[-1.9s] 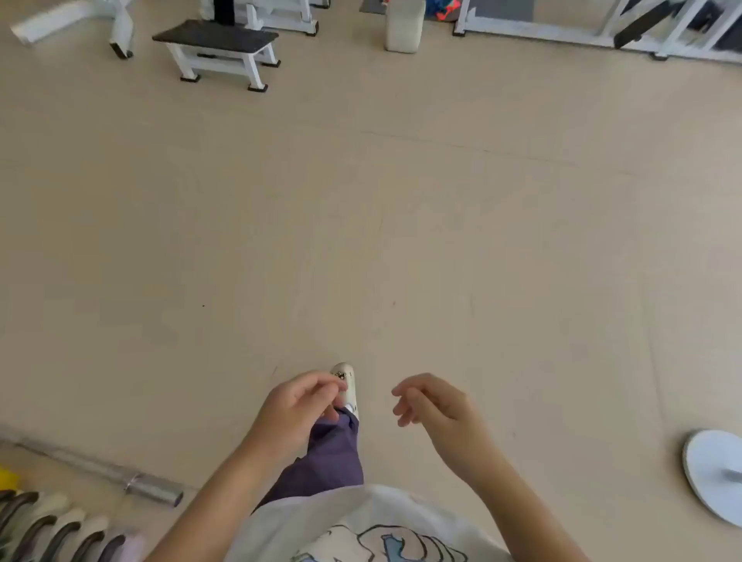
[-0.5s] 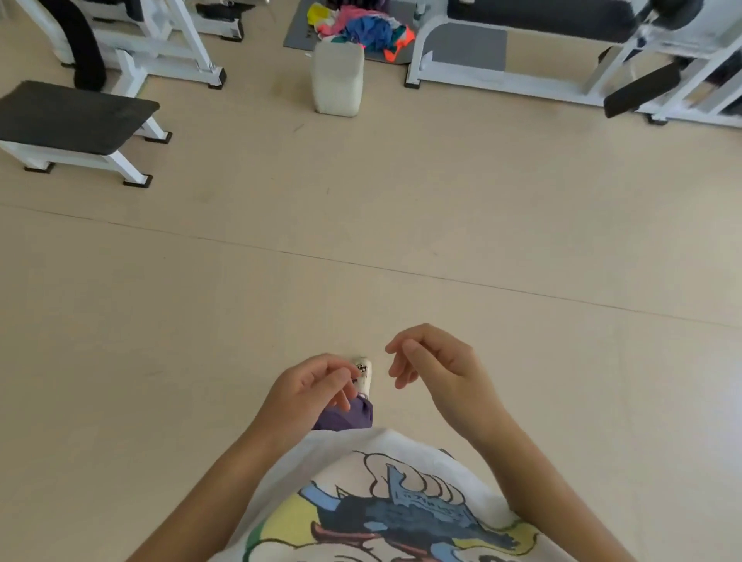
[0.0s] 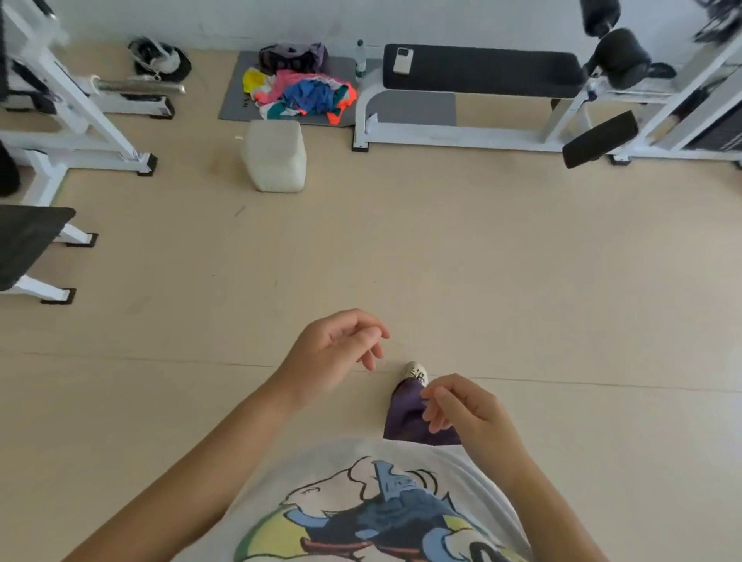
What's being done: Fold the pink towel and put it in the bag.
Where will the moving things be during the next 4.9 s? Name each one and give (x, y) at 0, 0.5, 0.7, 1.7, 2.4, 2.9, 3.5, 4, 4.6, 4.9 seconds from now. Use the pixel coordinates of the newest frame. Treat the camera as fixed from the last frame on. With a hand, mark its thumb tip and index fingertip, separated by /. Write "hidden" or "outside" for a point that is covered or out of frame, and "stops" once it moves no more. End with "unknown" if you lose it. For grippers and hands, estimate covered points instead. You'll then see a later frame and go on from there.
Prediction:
pink towel: (286, 80) (286, 80) (286, 80) (286, 80) (286, 80) (286, 80) (292, 84) (288, 69) (258, 13) (254, 15)
left hand: (372, 332)/(387, 341) (357, 158)/(372, 153) (339, 84)/(352, 77) outside outside outside (287, 75)/(280, 78) (286, 64)/(285, 67) outside outside
right hand: (439, 392)/(424, 402) (407, 81)/(396, 89) (385, 35)/(375, 35) outside outside outside (292, 72)/(297, 75) (292, 64)/(299, 61) outside outside

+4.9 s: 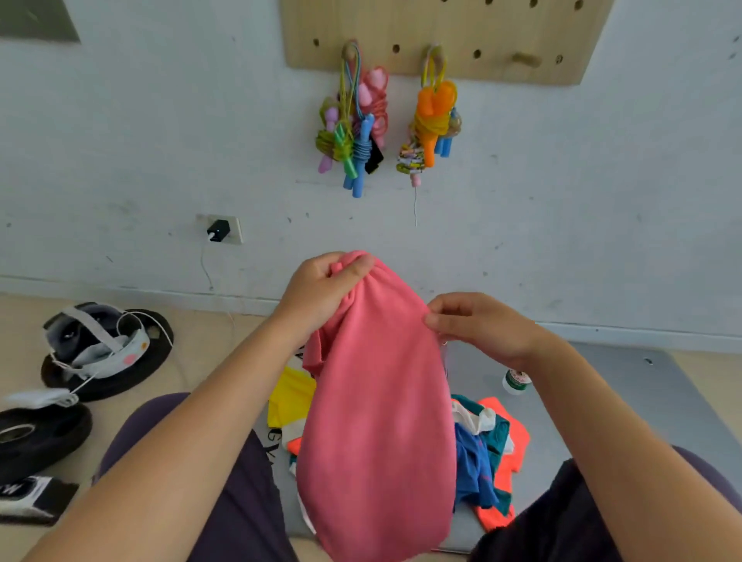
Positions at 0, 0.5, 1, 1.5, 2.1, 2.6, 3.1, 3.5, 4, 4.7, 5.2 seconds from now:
pink towel: (377, 406) (401, 366) (392, 350) (389, 342) (418, 375) (404, 336) (399, 391) (402, 351) (395, 370) (414, 353) (407, 372)
left hand: (370, 254)/(357, 276) (410, 313)/(397, 325) (421, 316)/(410, 324) (385, 299)/(375, 310) (409, 331)/(407, 321) (390, 308)/(383, 320) (400, 322)/(400, 326) (391, 313)/(394, 319) (400, 311)/(407, 314) (422, 315)/(426, 309) (414, 320)/(419, 314)
right hand: (424, 321)/(424, 331) (426, 341)/(422, 346) (414, 316)/(409, 317) (447, 311)/(442, 318) (419, 328)/(419, 331) (447, 309)/(448, 311) (419, 336)/(421, 340) (421, 332)/(416, 327) (408, 337)/(409, 335) (422, 311)/(426, 309) (420, 329)/(414, 319)

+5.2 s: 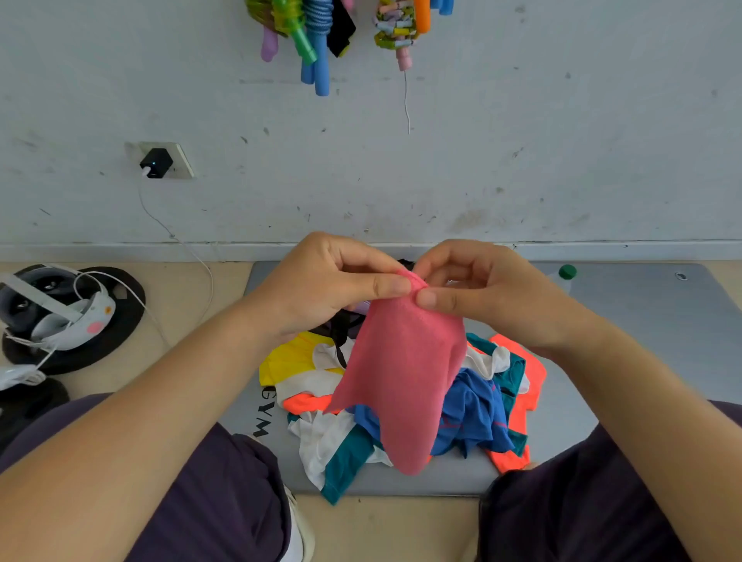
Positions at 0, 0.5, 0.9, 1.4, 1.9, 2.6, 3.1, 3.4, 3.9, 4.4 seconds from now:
pink towel: (402, 365) (426, 355) (386, 321) (401, 302) (407, 297) (405, 349) (420, 341) (426, 347) (414, 302) (409, 311)
left hand: (408, 287)/(416, 276) (397, 313)/(395, 308) (332, 244)/(333, 243) (330, 255)/(335, 256) (310, 223)/(292, 242) (398, 262)/(418, 263) (416, 253)/(440, 265) (427, 277)/(432, 265) (367, 253)/(375, 249) (365, 234)/(370, 243)
right hand: (419, 299)/(410, 281) (423, 313)/(429, 312) (471, 291)/(477, 283) (498, 256)/(491, 259) (488, 243)/(519, 259) (421, 316)/(406, 293) (419, 277)/(427, 274) (431, 272)/(444, 282) (470, 275)/(484, 272) (469, 254)/(475, 258)

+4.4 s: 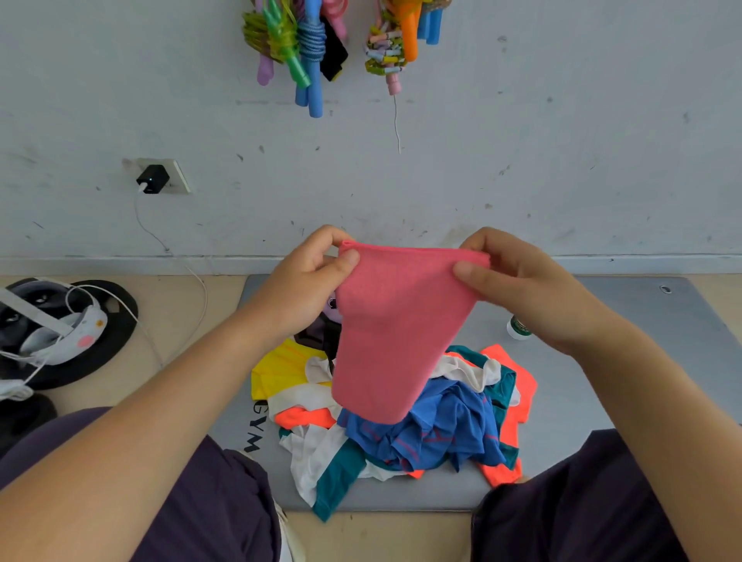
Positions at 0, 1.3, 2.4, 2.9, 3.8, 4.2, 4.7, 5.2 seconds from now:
pink towel: (397, 324) (400, 288) (397, 330) (402, 306) (392, 303) (401, 293) (418, 287) (369, 269)
left hand: (355, 251)/(359, 260) (360, 255)/(371, 240) (360, 273)/(360, 244) (356, 256)/(354, 269) (356, 245)/(337, 222) (364, 283)/(358, 259) (365, 264)/(345, 248) (368, 251)/(365, 238)
right hand: (453, 270)/(458, 274) (452, 259)/(438, 266) (447, 274)/(449, 253) (451, 269)/(457, 278) (448, 261)/(435, 236) (439, 290)/(442, 268) (448, 238)/(456, 263) (404, 239)/(427, 234)

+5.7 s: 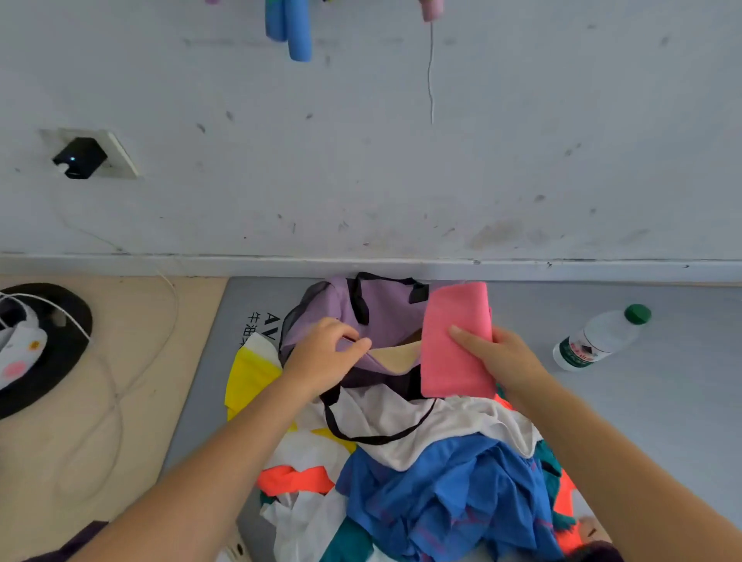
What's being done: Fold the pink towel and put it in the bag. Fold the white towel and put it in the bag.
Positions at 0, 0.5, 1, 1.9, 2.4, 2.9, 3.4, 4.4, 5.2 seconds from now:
pink towel: (456, 340) (409, 285) (422, 328) (383, 311) (355, 309) (351, 301) (362, 293) (362, 293) hidden
white towel: (415, 424) (415, 424) (415, 424) (415, 424) (415, 424) (415, 424) (415, 424) (404, 420) (487, 458)
purple duffel bag: (371, 330) (363, 330) (386, 327) (363, 304) (363, 310) (361, 312) (364, 314) (390, 318) (390, 318)
left hand: (369, 340)/(363, 341) (389, 358)/(371, 377) (374, 349)/(352, 313) (358, 312)/(325, 248) (348, 339)/(331, 267) (348, 334)/(325, 273) (347, 321)/(329, 276) (416, 374)/(414, 366) (520, 550)/(465, 497)
right hand: (449, 328)/(453, 333) (413, 285)/(416, 294) (425, 335)/(437, 344) (378, 309)/(387, 299) (355, 317)/(367, 310) (352, 312)/(362, 316) (420, 309)/(436, 297) (425, 389)/(430, 394) (610, 313)/(609, 337)

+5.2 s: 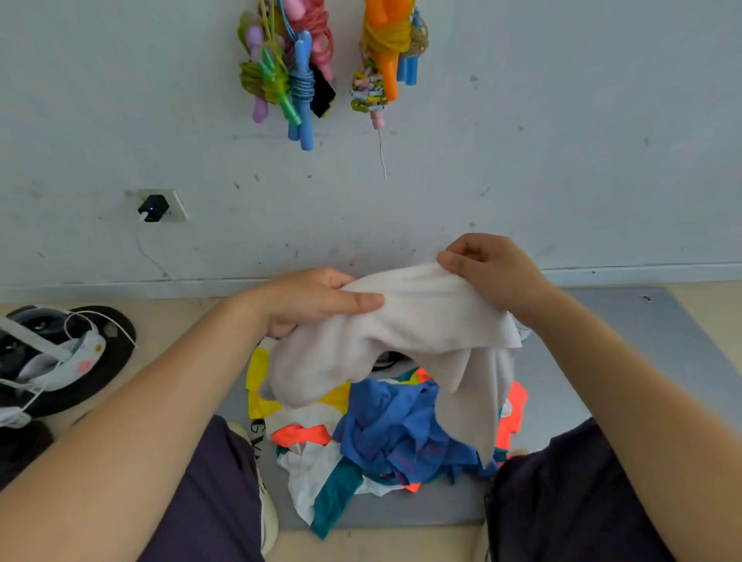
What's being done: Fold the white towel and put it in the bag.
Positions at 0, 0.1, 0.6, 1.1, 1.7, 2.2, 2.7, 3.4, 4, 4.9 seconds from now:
white towel: (400, 324) (396, 334) (359, 312) (386, 339) (367, 360) (366, 345) (407, 379) (384, 357) (369, 352) (375, 340)
left hand: (387, 305)/(381, 318) (386, 276)/(386, 297) (392, 281)/(387, 228) (391, 274)/(392, 277) (389, 306)/(382, 308) (369, 256)/(363, 269) (387, 299)/(391, 308) (396, 286)/(370, 306) (405, 296)/(382, 311) (343, 225)/(327, 251)
right hand: (441, 256)/(444, 267) (439, 257)/(440, 261) (405, 284)/(393, 303) (411, 276)/(410, 282) (407, 280)/(410, 295) (396, 312)/(397, 329) (405, 295)/(402, 310) (399, 289)/(398, 293) (399, 297)/(393, 299) (406, 297)/(406, 310)

